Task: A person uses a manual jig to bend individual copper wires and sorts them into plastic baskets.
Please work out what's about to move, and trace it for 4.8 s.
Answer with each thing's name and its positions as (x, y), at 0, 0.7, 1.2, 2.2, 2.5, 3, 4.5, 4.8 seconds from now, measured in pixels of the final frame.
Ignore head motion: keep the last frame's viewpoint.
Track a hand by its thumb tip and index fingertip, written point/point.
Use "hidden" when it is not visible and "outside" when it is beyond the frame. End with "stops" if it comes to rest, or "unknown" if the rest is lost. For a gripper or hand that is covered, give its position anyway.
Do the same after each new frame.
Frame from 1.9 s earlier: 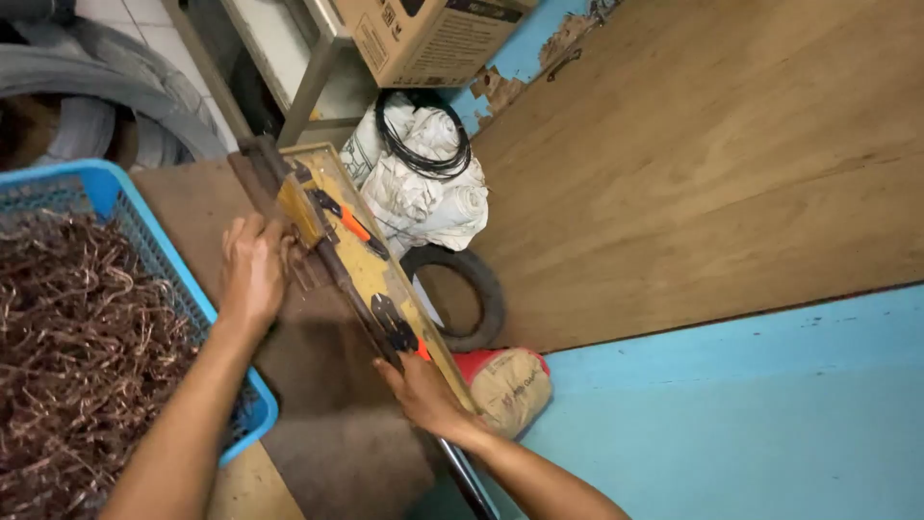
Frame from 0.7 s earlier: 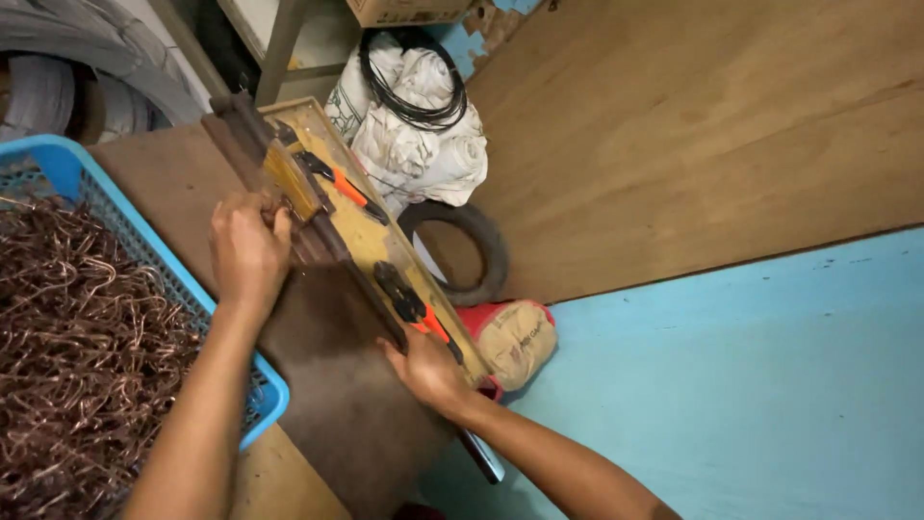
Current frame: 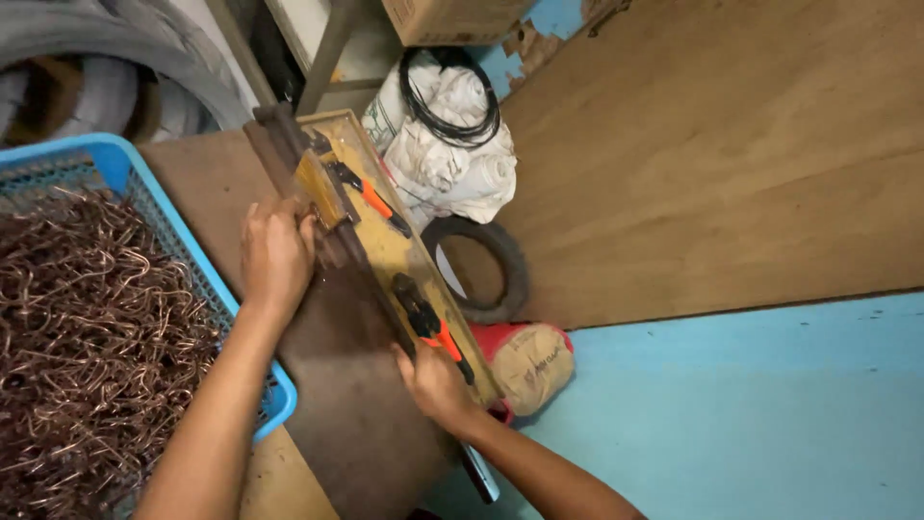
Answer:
metal lever handle of the bending jig: (381, 302) (471, 356) (442, 361) (411, 394) stops
bent copper wire piece: (309, 214) (357, 282) (315, 368) hidden hidden hidden hidden hidden
left hand: (312, 221)/(306, 220) (354, 289)/(341, 289) (305, 395)/(301, 395) outside outside outside outside outside
right hand: (411, 360)/(404, 335) (443, 394)/(456, 398) (426, 394)/(433, 392) (300, 484)/(281, 450) outside outside outside outside

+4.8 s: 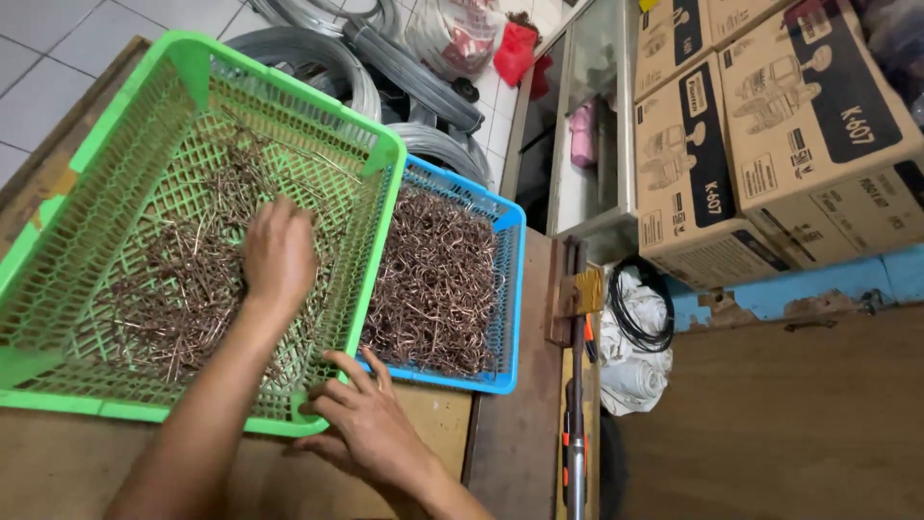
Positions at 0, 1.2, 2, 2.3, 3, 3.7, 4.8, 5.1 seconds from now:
metal lever handle of the bending jig: (576, 393) (576, 393) (594, 400) (584, 404) (612, 374) (607, 370) (594, 375) (588, 374)
bent copper wire piece: hidden (494, 367) (559, 356) (563, 338) (538, 302) (533, 302) (549, 293) (551, 293)
left hand: (293, 221)/(305, 219) (495, 363)/(497, 330) (554, 360)/(554, 349) (543, 350)/(548, 336) (519, 305)/(527, 276) (520, 300)/(528, 296) (544, 291)/(548, 286) (546, 291)/(551, 285)
right hand: (294, 450)/(308, 415) (492, 384)/(487, 377) (566, 444)/(586, 420) (554, 447)/(553, 444) (591, 422)/(589, 427) (584, 418)/(584, 422) (573, 423)/(565, 427) (565, 418)/(558, 428)

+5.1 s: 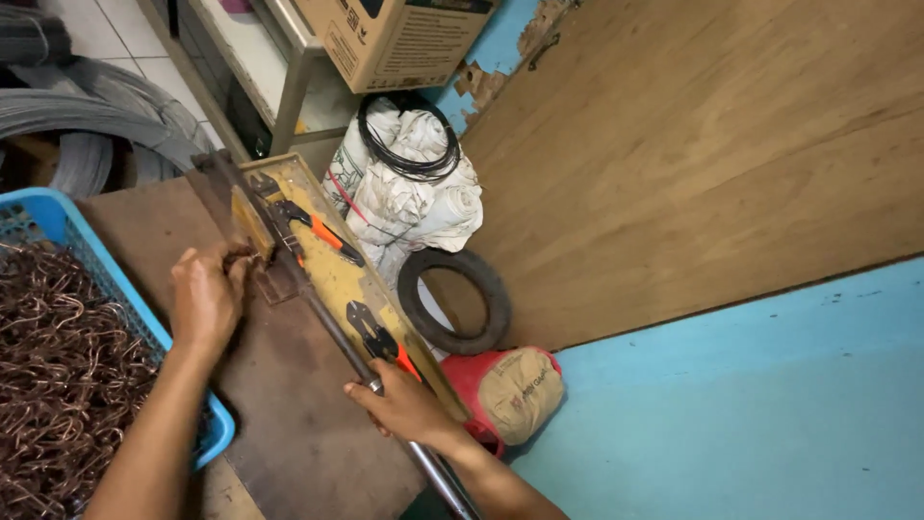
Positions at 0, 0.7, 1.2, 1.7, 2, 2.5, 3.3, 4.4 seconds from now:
metal lever handle of the bending jig: (335, 331) (330, 332) (325, 328) (321, 320) (323, 325) (316, 316) (346, 331) (345, 397)
bent copper wire piece: (250, 259) (242, 258) (249, 247) (243, 248) (237, 247) (237, 245) hidden (140, 439)
left hand: (239, 265)/(243, 250) (231, 265)/(226, 256) (248, 256)/(246, 252) (236, 252)/(236, 252) (232, 253)/(237, 257) (230, 250)/(230, 252) (255, 272)/(250, 246) (143, 450)/(140, 441)
right hand: (351, 388)/(360, 394) (343, 388)/(368, 394) (342, 380)/(361, 383) (344, 382)/(357, 384) (349, 385)/(360, 378) (343, 379)/(356, 382) (368, 398)/(380, 388) (306, 409)/(305, 360)

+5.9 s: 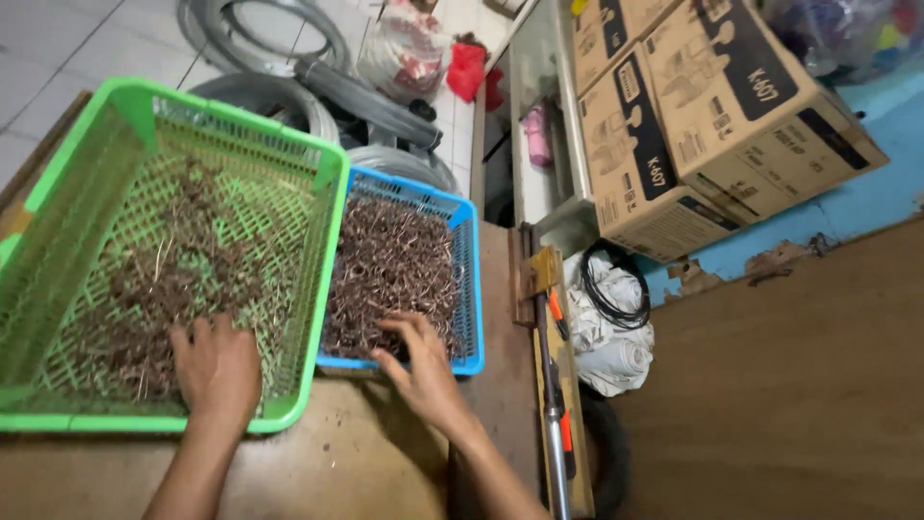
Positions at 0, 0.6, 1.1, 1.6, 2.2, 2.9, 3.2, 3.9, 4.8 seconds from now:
metal lever handle of the bending jig: (549, 373) (549, 373) (549, 373) (549, 373) (549, 373) (555, 376) (540, 369) (574, 355) (549, 345)
bent copper wire piece: hidden (286, 293) (409, 346) (465, 361) (525, 376) (545, 318) (521, 300) (514, 291) (518, 276)
left hand: (240, 349)/(240, 346) (279, 311)/(280, 293) (411, 352)/(407, 324) (446, 369)/(459, 351) (507, 390)/(510, 364) (528, 321)/(525, 315) (503, 301)/(501, 293) (501, 291)/(496, 285) (517, 275)/(509, 273)
right hand: (374, 356)/(378, 328) (327, 372)/(328, 342) (406, 371)/(402, 369) (466, 381)/(471, 357) (545, 378)/(541, 371) (551, 381)/(560, 370) (530, 386)/(523, 390) (556, 378)/(561, 387) (534, 374)/(538, 394)

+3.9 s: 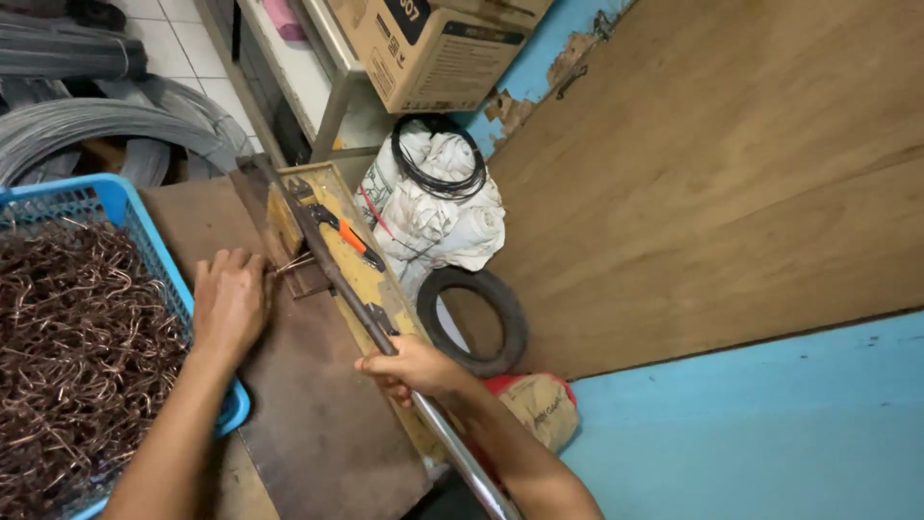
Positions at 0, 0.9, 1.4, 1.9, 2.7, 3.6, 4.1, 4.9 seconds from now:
metal lever handle of the bending jig: (371, 326) (350, 321) (354, 331) (347, 322) (352, 334) (370, 362) (367, 375) (367, 375)
bent copper wire piece: (290, 266) (282, 247) (282, 249) (279, 243) (282, 249) (280, 320) (266, 413) hidden
left hand: (272, 276)/(261, 273) (278, 247)/(269, 248) (276, 249)/(266, 249) (276, 244)/(273, 244) (275, 250)/(277, 230) (266, 346)/(259, 343) (253, 426)/(246, 423) outside
right hand: (363, 366)/(374, 371) (348, 363)/(364, 382) (350, 352)/(370, 373) (347, 353)/(361, 370) (352, 366)/(360, 379) (366, 385)/(373, 400) (282, 403)/(268, 393) (62, 439)/(61, 369)

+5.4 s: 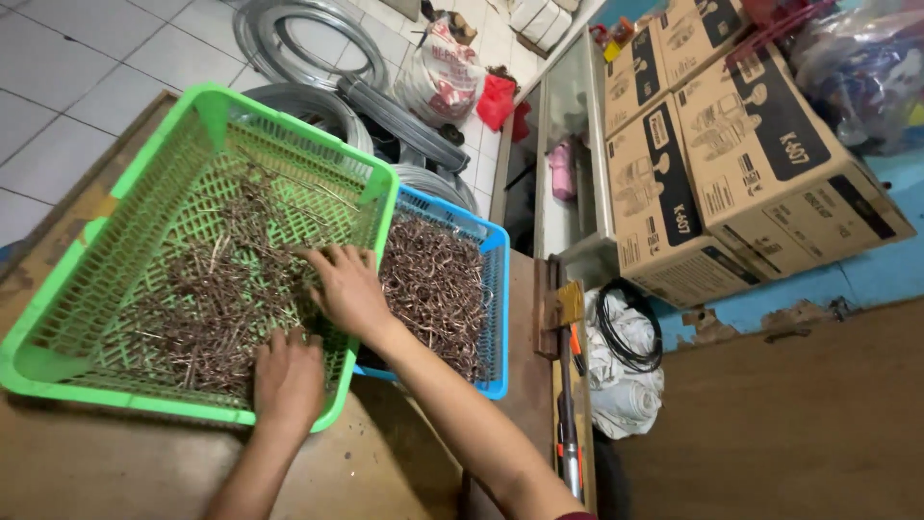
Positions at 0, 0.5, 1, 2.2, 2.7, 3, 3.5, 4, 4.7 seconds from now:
metal lever handle of the bending jig: (566, 402) (566, 402) (566, 402) (569, 389) (577, 393) (585, 383) (587, 380) (577, 384) (576, 385)
bent copper wire piece: hidden (302, 256) (383, 302) (527, 323) (546, 322) (546, 318) (540, 316) stops
left hand: (312, 362)/(307, 349) (311, 365)/(307, 339) (361, 310)/(368, 295) (502, 319)/(501, 317) (531, 316)/(530, 313) (538, 313)/(534, 311) (529, 312)/(526, 311) (530, 307)/(529, 303) (532, 305)/(532, 304)
right hand: (311, 285)/(300, 244) (311, 257)/(303, 248) (418, 289)/(398, 290) (551, 399)/(573, 390) (563, 410)/(556, 406) (572, 404)/(565, 404) stops

